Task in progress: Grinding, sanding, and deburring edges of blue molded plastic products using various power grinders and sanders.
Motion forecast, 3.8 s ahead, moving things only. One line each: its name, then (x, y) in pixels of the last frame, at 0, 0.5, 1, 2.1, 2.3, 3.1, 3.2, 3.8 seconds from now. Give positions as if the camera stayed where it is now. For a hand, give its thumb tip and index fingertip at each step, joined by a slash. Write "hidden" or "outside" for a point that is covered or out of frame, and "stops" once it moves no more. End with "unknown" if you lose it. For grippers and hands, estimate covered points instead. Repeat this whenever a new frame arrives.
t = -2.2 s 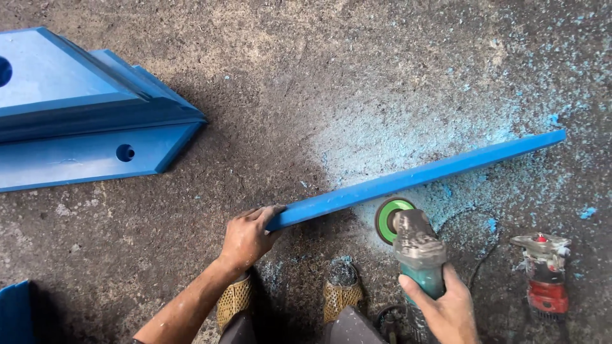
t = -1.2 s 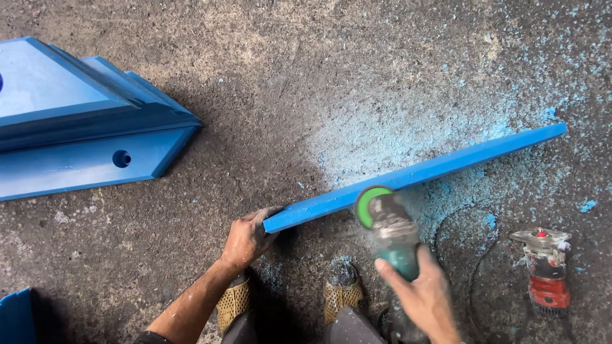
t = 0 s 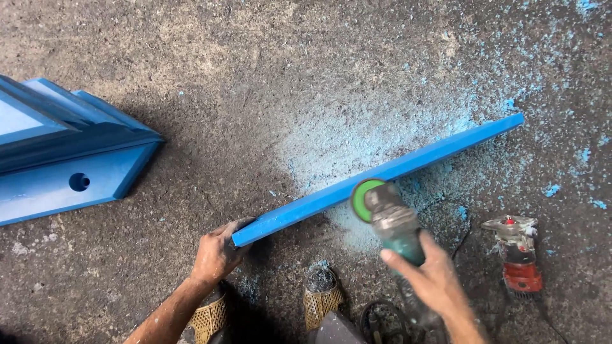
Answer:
blue plastic plank with two holes: (381, 174) (378, 172) (381, 175) (376, 180) (375, 180) (380, 179) (380, 183) (366, 181)
teal angle grinder: (398, 231) (412, 219) (430, 226) (293, 266) (316, 253) (350, 260) (318, 277) (294, 282)
right hand: (388, 255)/(401, 243) (395, 244)/(412, 232) (413, 245)/(423, 231) (288, 295)/(312, 258) (305, 287)/(327, 256) (337, 292)/(353, 265) (310, 305)/(330, 274) (292, 311)/(308, 255)

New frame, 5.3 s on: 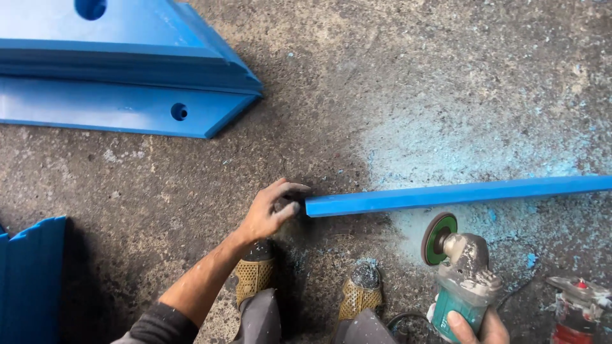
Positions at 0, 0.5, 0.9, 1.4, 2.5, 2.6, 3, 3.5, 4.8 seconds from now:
blue plastic plank with two holes: (459, 194) (409, 185) (398, 171) (396, 174) (396, 174) (396, 174) (396, 174) (410, 167) (278, 218)
teal angle grinder: (463, 291) (471, 297) (465, 293) (477, 265) (552, 273) (545, 271) (539, 295) (558, 299) (469, 315)
pen-shaped deburring tool: hidden hidden hidden hidden hidden hidden hidden outside (398, 216)
left hand: (298, 209)/(305, 190) (295, 218)/(283, 205) (273, 203)/(264, 192) (405, 337)/(397, 298) (411, 320)/(399, 290) (404, 311)/(394, 282) (337, 225)/(333, 200) (344, 209)/(356, 158) (314, 245)/(315, 188)
right hand: (456, 322)/(462, 287) (455, 316)/(456, 290) (447, 311)/(449, 286) (440, 269)/(435, 251) (486, 287)/(452, 243) (477, 282)/(468, 253) (486, 292)/(539, 293) (492, 312)/(538, 310) (400, 229)/(397, 208)

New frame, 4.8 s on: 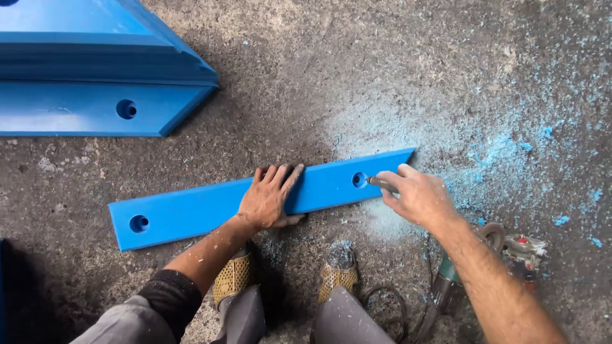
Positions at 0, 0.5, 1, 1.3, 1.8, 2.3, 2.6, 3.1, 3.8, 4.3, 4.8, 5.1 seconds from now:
blue plastic plank with two holes: (260, 198) (256, 200) (258, 201) (257, 198) (302, 184) (358, 167) (355, 170) (352, 169) (353, 167) (354, 164) (361, 168) (372, 166)
pen-shaped deburring tool: (384, 184) (385, 192) (367, 178) (409, 174) (385, 216) (338, 217) (286, 212) (255, 173) (269, 200) (241, 193) (327, 205) (365, 250)
left hand: (300, 221)/(299, 163) (301, 226)/(304, 167) (299, 229)/(303, 167) (296, 223)/(295, 165) (301, 213)/(303, 160) (250, 226)/(236, 166) (252, 225)/(235, 171) (252, 227)/(235, 171) (253, 225)/(237, 170) (253, 223)/(237, 168) (262, 221)/(245, 169) (276, 196)/(272, 186)
right hand: (384, 198)/(380, 178) (384, 200)/(384, 189) (361, 178)/(371, 179) (407, 179)/(412, 180) (388, 220)/(381, 218) (333, 220)/(335, 204) (291, 214)/(286, 199) (278, 187)/(271, 173) (283, 205)/(286, 198) (258, 188)/(268, 186) (329, 204)/(335, 203) (361, 252)/(369, 248)

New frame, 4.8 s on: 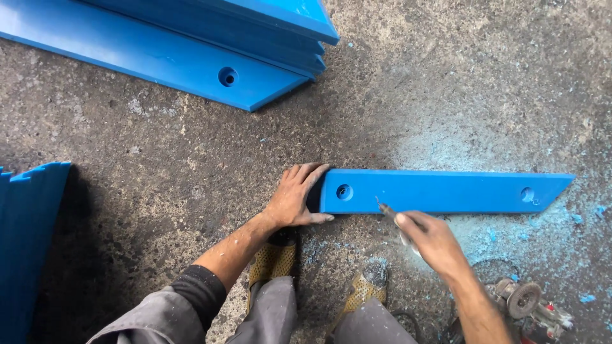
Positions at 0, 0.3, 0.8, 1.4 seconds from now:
pen-shaped deburring tool: (398, 219) (406, 273) (380, 301) (378, 296)
left hand: (329, 218)/(329, 164) (346, 198)/(344, 188) (338, 220)/(330, 212) (342, 215)/(333, 208)
right hand: (397, 219)/(396, 219) (403, 274)/(407, 272) (392, 282)/(397, 281) (383, 266)/(384, 264)

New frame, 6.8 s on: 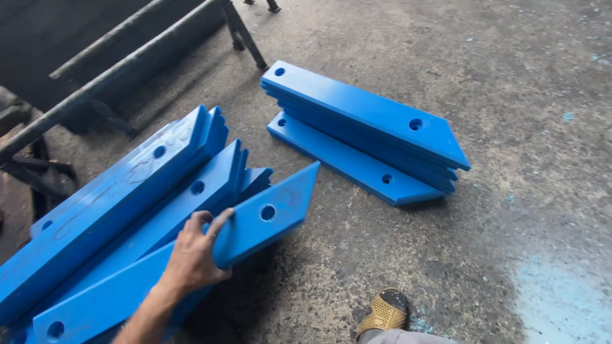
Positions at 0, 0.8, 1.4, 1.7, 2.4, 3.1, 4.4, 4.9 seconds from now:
blue plastic plank with two holes: (182, 263) (410, 270) (428, 281) (427, 283) (432, 287) (433, 280) (431, 281) (427, 284)
left hand: (226, 268)/(233, 206) (444, 314)/(491, 315) (458, 333)/(483, 290) (455, 333)/(482, 292) (458, 337)/(487, 295) (483, 337)/(492, 298) (464, 336)/(486, 289) (457, 338)/(485, 294)

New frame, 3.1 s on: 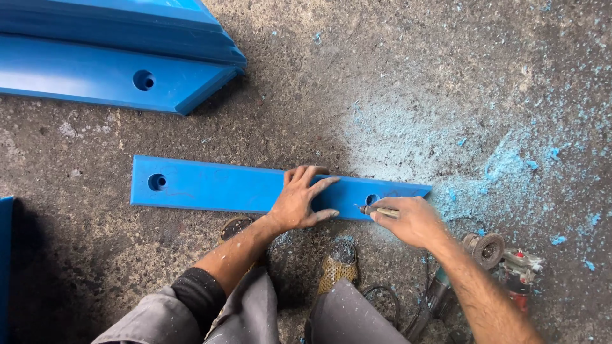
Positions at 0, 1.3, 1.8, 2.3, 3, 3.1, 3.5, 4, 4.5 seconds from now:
pen-shaped deburring tool: (381, 211) (388, 211) (382, 215) (383, 206) (392, 216) (389, 223) (411, 222) (377, 235) (315, 218)
blue plastic plank with two holes: (274, 190) (273, 190) (272, 191) (274, 193) (276, 191) (276, 191) (274, 194) (339, 189) (364, 180)
left hand: (334, 221)/(333, 177) (321, 224)/(326, 169) (316, 226)/(327, 172) (315, 227)/(329, 174) (315, 226)/(329, 173) (315, 225)/(329, 172) (274, 224)/(285, 165) (308, 216)/(306, 164) (248, 220)/(246, 161)
right hand: (373, 218)/(375, 210) (385, 217)/(387, 208) (379, 221)/(381, 218) (377, 202)/(377, 203) (387, 217)/(388, 217) (384, 220)/(383, 223) (415, 214)/(399, 213) (378, 228)/(370, 228) (310, 222)/(310, 207)

